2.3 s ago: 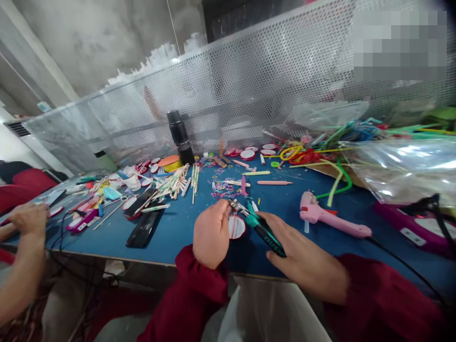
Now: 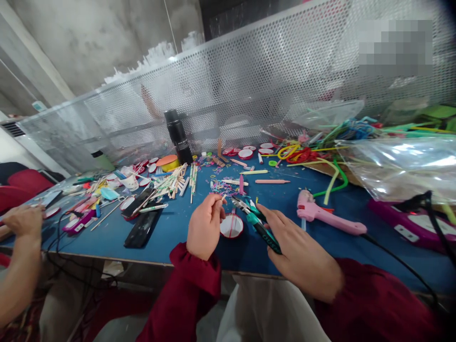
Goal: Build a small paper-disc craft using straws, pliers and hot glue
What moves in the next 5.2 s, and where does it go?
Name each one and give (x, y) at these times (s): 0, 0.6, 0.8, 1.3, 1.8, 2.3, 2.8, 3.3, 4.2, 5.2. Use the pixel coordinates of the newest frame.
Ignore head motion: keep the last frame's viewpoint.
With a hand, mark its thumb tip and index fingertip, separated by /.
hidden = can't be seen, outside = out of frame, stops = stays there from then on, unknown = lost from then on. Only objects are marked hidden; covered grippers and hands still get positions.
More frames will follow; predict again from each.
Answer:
short pale straw piece: (223, 199) (229, 200) (229, 200) (232, 203) (233, 204) hidden hidden hidden hidden hidden
left hand: (220, 200)/(226, 204) (224, 202)/(232, 208) (224, 203)/(232, 206) (230, 206)/(235, 215) (231, 206)/(235, 218) (231, 207)/(234, 216) (230, 207)/(236, 217) (230, 207)/(234, 218) (227, 206)/(232, 217) (224, 206)/(226, 214)
right hand: (275, 242)/(255, 207) (276, 246)/(254, 209) (276, 245)/(255, 209) (275, 243)/(255, 208) (275, 245)/(256, 217) (276, 245)/(256, 214) (278, 246)/(257, 213) (275, 243)/(257, 218) (271, 239)/(258, 218) (274, 231)/(259, 211)

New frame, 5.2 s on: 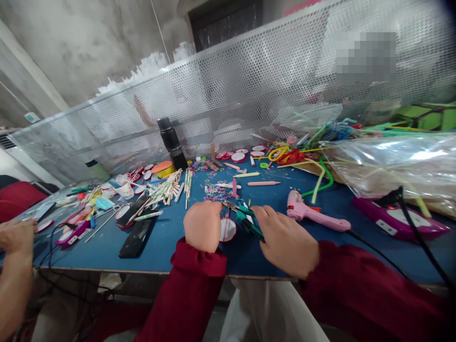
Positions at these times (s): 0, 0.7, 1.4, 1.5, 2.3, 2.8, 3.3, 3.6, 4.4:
green and black pliers: (245, 218) (253, 224) (259, 220) (259, 221) (250, 208) stops
short pale straw piece: hidden (227, 202) (229, 196) (230, 196) (229, 190) hidden hidden hidden hidden
left hand: (216, 210)/(219, 218) (224, 206)/(229, 209) (224, 201)/(232, 206) (225, 201)/(233, 208) (225, 195)/(228, 201) (225, 191)/(226, 192) (226, 192)/(228, 195) (225, 191)/(228, 191) (223, 191)/(224, 194)
right hand: (265, 232)/(251, 213) (270, 257)/(251, 238) (273, 251)/(248, 208) (272, 250)/(249, 208) (250, 228)/(243, 216) (250, 223)/(251, 215) (254, 223)/(249, 214) (256, 225)/(250, 213) (251, 225)/(245, 208)

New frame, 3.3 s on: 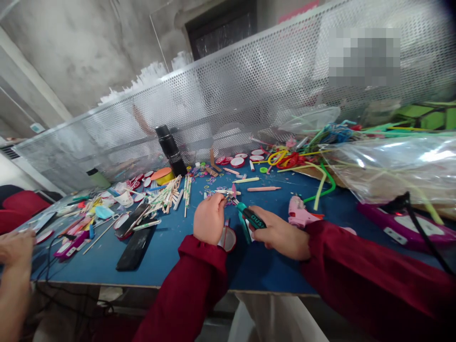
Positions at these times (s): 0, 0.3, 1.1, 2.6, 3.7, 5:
green and black pliers: (247, 214) (247, 213) (247, 214) (254, 209) (257, 208) (250, 213)
right hand: (254, 233)/(248, 223) (256, 235)/(249, 222) (250, 236)/(244, 217) (266, 231)/(250, 216) (268, 230)/(240, 206) (268, 226)/(244, 197)

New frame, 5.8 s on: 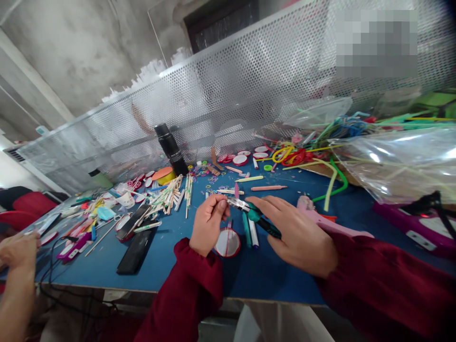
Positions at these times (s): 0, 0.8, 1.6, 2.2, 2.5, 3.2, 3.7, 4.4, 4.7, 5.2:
green and black pliers: (256, 216) (254, 216) (255, 217) (267, 202) (256, 213) (257, 217) (256, 217) (258, 220) (256, 220) (255, 217)
left hand: (225, 199)/(230, 205) (228, 201)/(229, 204) (228, 202)/(228, 204) (227, 198)/(229, 200) (228, 199)/(230, 198) (231, 203)/(232, 205) (232, 203)/(232, 206) stops
right hand: (271, 231)/(245, 202) (272, 230)/(246, 196) (271, 231)/(245, 201) (271, 218)/(254, 184) (272, 226)/(244, 193) (267, 228)/(241, 198) (265, 227)/(242, 200) (267, 232)/(254, 219) (269, 233)/(255, 221) (269, 230)/(256, 217)

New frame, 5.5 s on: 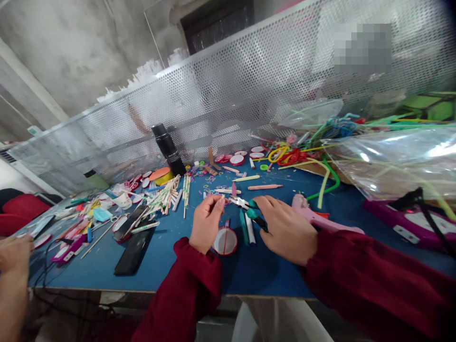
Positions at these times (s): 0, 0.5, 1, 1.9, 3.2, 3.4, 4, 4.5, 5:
short pale straw piece: (223, 198) (214, 204) (208, 201) (227, 197) (231, 202) (231, 201) (230, 200) (225, 198) (231, 202)
left hand: (225, 198)/(227, 204) (232, 203)/(230, 210) (227, 198)/(227, 203) (226, 200)/(234, 195) (233, 205)/(238, 216) (233, 205)/(238, 216) (232, 204)/(237, 214) (224, 198)/(229, 204) (231, 202)/(233, 211)
right hand: (267, 225)/(254, 208) (264, 218)/(252, 198) (268, 217)/(254, 193) (268, 224)/(249, 195) (264, 229)/(248, 213) (263, 230)/(252, 218) (267, 228)/(257, 219) (266, 227)/(249, 200) (265, 228)/(247, 203)

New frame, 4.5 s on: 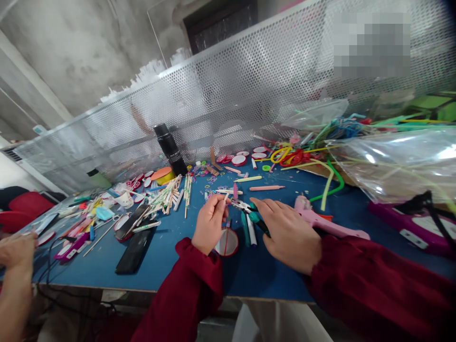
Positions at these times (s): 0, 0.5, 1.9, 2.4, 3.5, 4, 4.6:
left hand: (225, 199)/(230, 204) (232, 202)/(234, 212) (232, 205)/(236, 209) (233, 206)/(236, 214) (236, 207)/(236, 218) (235, 207)/(239, 216) (235, 208)/(240, 216)
right hand: (267, 229)/(250, 201) (267, 230)/(249, 204) (268, 231)/(249, 200) (267, 231)/(247, 202) (267, 233)/(255, 221) (269, 234)/(258, 223) (269, 234)/(259, 224)

